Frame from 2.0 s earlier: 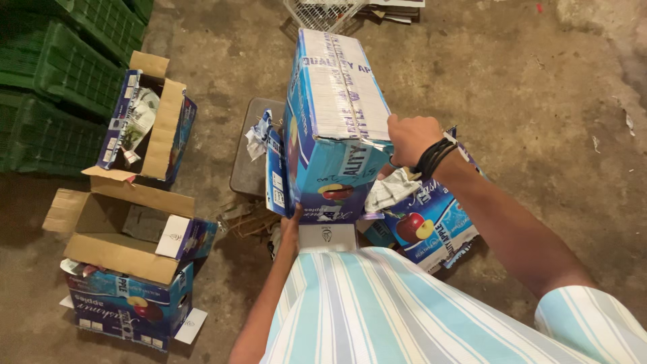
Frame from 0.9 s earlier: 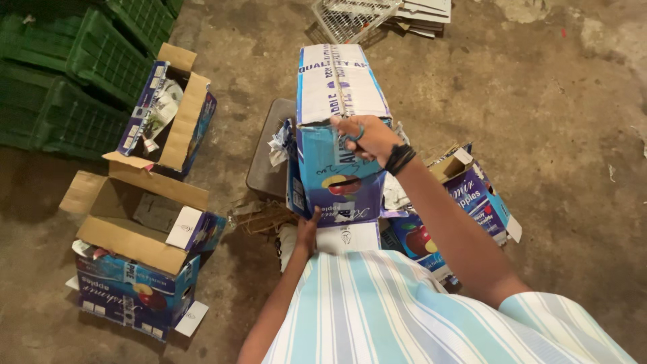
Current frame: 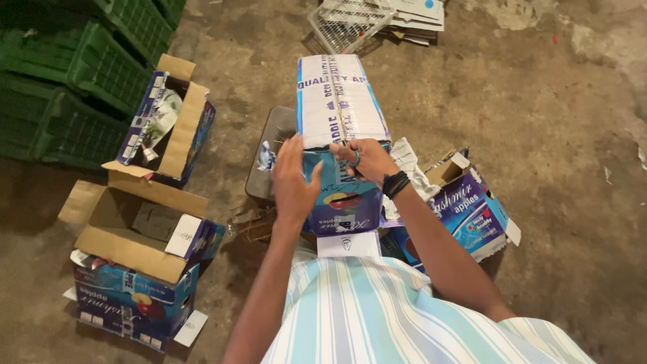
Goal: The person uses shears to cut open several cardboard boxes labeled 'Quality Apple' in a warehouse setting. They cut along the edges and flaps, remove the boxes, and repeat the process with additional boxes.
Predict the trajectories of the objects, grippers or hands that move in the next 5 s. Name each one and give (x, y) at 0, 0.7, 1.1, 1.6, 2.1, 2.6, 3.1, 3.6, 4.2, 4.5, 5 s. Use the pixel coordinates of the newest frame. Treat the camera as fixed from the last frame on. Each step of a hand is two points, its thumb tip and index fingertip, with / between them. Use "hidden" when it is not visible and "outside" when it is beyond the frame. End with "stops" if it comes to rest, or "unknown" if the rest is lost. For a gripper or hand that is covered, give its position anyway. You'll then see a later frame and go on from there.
blue apple carton with taped white flaps: (339, 142) (337, 140) (336, 136) (335, 142) (336, 147) (349, 156) (356, 157) (357, 157) (354, 150) stops
blue-handled scissors: (350, 157) (353, 163) (356, 160) (361, 162) (358, 152) (364, 129) (375, 154) (372, 148) (369, 128) (372, 149) (361, 133)
left hand: (318, 166)/(298, 138) (316, 147)/(321, 132) (316, 150)/(322, 136) (322, 166)/(325, 154) (332, 172)/(334, 162) (354, 201)/(349, 189) (345, 202)/(347, 190) (344, 206)/(348, 193) (334, 210)/(341, 196) stops
right hand: (333, 145)/(342, 163) (357, 142)/(344, 167) (360, 135)/(346, 170) (363, 138)/(358, 174) (354, 130)/(370, 167) (352, 108)/(369, 136) (369, 126)/(380, 156) (366, 121)/(376, 149) (364, 102)/(375, 129) (368, 124)/(373, 155) (355, 107)/(365, 135)

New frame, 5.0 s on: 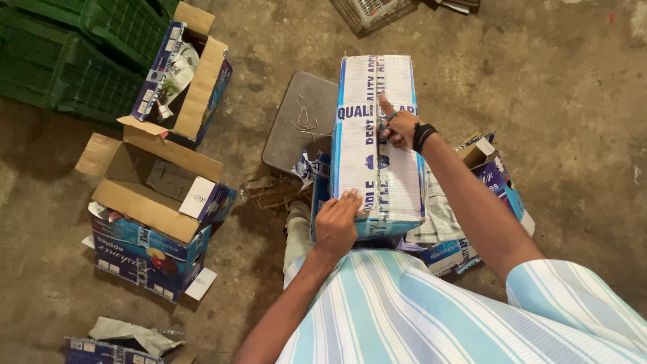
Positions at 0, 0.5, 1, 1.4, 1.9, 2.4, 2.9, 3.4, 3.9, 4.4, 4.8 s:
blue apple carton with taped white flaps: (377, 148) (375, 141) (368, 136) (370, 139) (368, 152) (362, 170) (369, 164) (369, 156) (361, 163) (379, 184) (388, 197)
blue-handled scissors: (385, 125) (385, 95) (374, 67) (381, 70) (408, 124) (383, 165) (395, 160) (395, 169) (385, 179) (458, 117) (482, 122)
left hand: (350, 209)/(358, 196) (352, 213)/(358, 198) (353, 213)/(352, 199) (344, 215)/(350, 201) (310, 216)/(320, 199) (288, 197)/(290, 191) (348, 208)/(328, 182) (359, 148)/(333, 120) (331, 135)/(326, 130) (324, 159)/(338, 131) (329, 183)/(347, 150)
right hand: (382, 96)/(388, 127) (383, 64)/(382, 96) (370, 39)/(373, 71) (382, 47)/(382, 66) (394, 113)/(397, 120) (371, 170)/(387, 157) (377, 165)/(402, 148) (378, 170)/(403, 154) (369, 179)/(383, 170) (476, 87)/(441, 125) (511, 85)/(459, 141)

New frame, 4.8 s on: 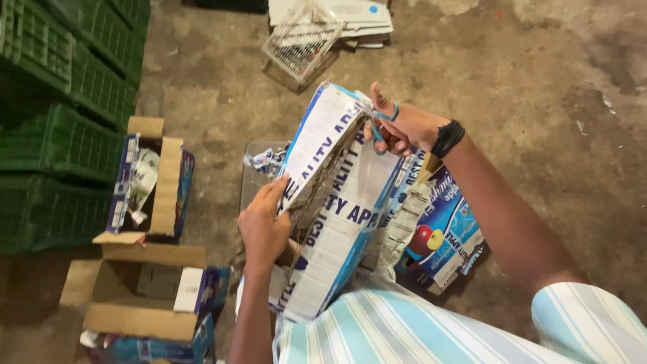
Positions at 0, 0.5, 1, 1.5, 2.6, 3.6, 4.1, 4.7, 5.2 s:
blue apple carton with taped white flaps: (334, 202) (316, 211) (304, 198) (322, 198) (312, 175) (333, 170) (341, 172) stops
blue-handled scissors: (376, 118) (379, 139) (321, 152) hidden (359, 202) (333, 171) (329, 166) (327, 169) (333, 169)
left hand: (281, 207)/(286, 175) (265, 215)/(269, 184) (258, 201)/(254, 175) (293, 200)/(282, 172) (286, 128)/(292, 125) (269, 160)/(313, 167) (275, 159)/(317, 168) (280, 161)/(308, 162) (291, 161)/(317, 173)
right hand: (377, 86)/(371, 139) (358, 128)/(375, 152) (324, 208)/(308, 174) (306, 202)/(301, 182) (354, 213)/(351, 215) (318, 141)/(355, 198) (310, 145)/(354, 195) (311, 158)/(348, 199) (317, 158)/(351, 195)

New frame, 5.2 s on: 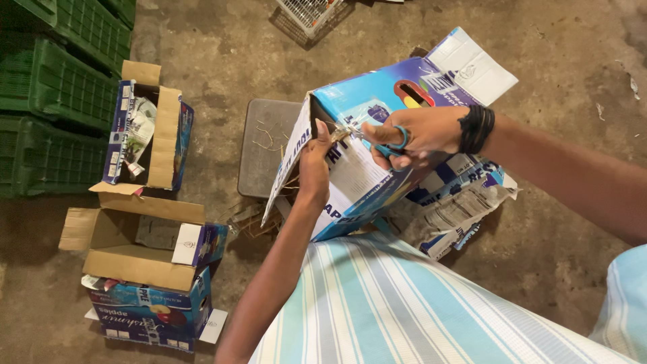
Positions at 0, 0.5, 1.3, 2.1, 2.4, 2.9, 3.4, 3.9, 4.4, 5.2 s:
blue apple carton with taped white flaps: (372, 142) (371, 141) (339, 157) (333, 155) (331, 144) (312, 143) (309, 167) (286, 180) (291, 171) (286, 162)
blue-handled scissors: (378, 140) (376, 137) (386, 107) (388, 82) (369, 103) (345, 127) (364, 153) (339, 155) (353, 154) (351, 137)
left hand: (321, 125)/(346, 140) (321, 123)/(347, 141) (432, 190)/(439, 177) (335, 245)/(336, 239) (295, 125)/(274, 103) (252, 81)/(239, 71) (227, 123)/(223, 115) (209, 178)/(201, 173) (211, 178)/(206, 173) (194, 172)/(191, 165)
right hand: (363, 126)/(392, 169) (363, 133)/(390, 164) (384, 134)/(369, 90) (383, 92)/(383, 77) (380, 112)/(368, 94) (355, 125)/(343, 111) (366, 154)/(354, 140) (344, 153)/(331, 146) (363, 163)/(339, 161) (341, 151)/(346, 136)

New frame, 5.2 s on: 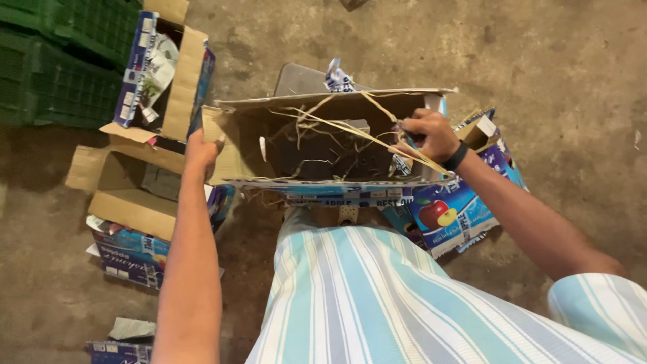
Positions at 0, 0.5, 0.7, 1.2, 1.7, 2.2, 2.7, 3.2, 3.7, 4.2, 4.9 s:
blue apple carton with taped white flaps: (326, 147) (310, 187) (315, 201) (321, 213) (321, 227) (362, 136) (500, 130) (457, 172) (462, 186) outside (487, 192)
blue-handled scissors: (406, 136) (405, 227) (382, 267) (344, 278) (447, 250) (552, 255) outside outside (643, 278) (527, 252) (446, 234)
left hand: (224, 137)/(221, 128) (163, 113)/(164, 107) (243, 90)/(254, 74) (365, 225)/(369, 232) (366, 244)/(374, 233) (183, 91)/(200, 87) (309, 125)/(288, 89) (328, 132)/(331, 109) (318, 126)/(298, 110) (290, 182)/(281, 176) (297, 249)/(294, 247)
right hand: (392, 149)/(400, 133) (420, 280)/(391, 245) (386, 321)/(351, 263) (346, 332)/(319, 293) (434, 282)/(420, 237) (447, 166)/(454, 159) outside outside (619, 246)/(631, 240) outside (428, 235)/(442, 229)

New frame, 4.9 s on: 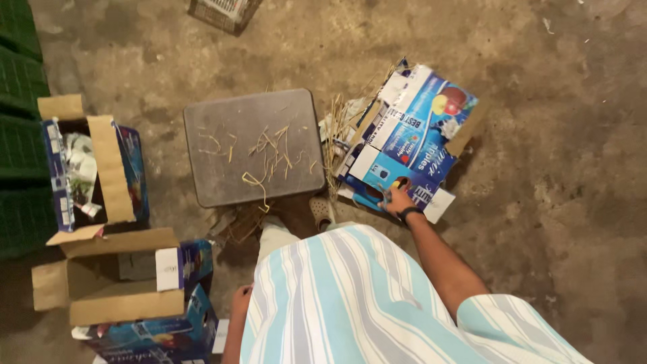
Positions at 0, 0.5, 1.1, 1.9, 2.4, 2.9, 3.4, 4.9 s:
blue-handled scissors: (388, 196) (370, 151) (231, 205) (144, 298) (123, 328) (78, 342) (155, 263) (264, 157)
empty apple carton with open brown flaps: (123, 275) (123, 275) (123, 275) (123, 275) (123, 275) (123, 275) (123, 275) (149, 270)
left hand: (258, 276)/(256, 275) (248, 271)/(250, 273) (231, 225)/(226, 218) (158, 295)/(161, 299) (140, 312)/(138, 311) (92, 331)/(101, 336) (164, 282)/(180, 278) (3, 348)/outside
right hand: (374, 205)/(384, 193) (357, 160)/(365, 159) (235, 217)/(223, 193) (163, 307)/(138, 296) (149, 314)/(105, 326) (112, 333)/(64, 346) (170, 264)/(155, 256) (249, 165)/(255, 146)

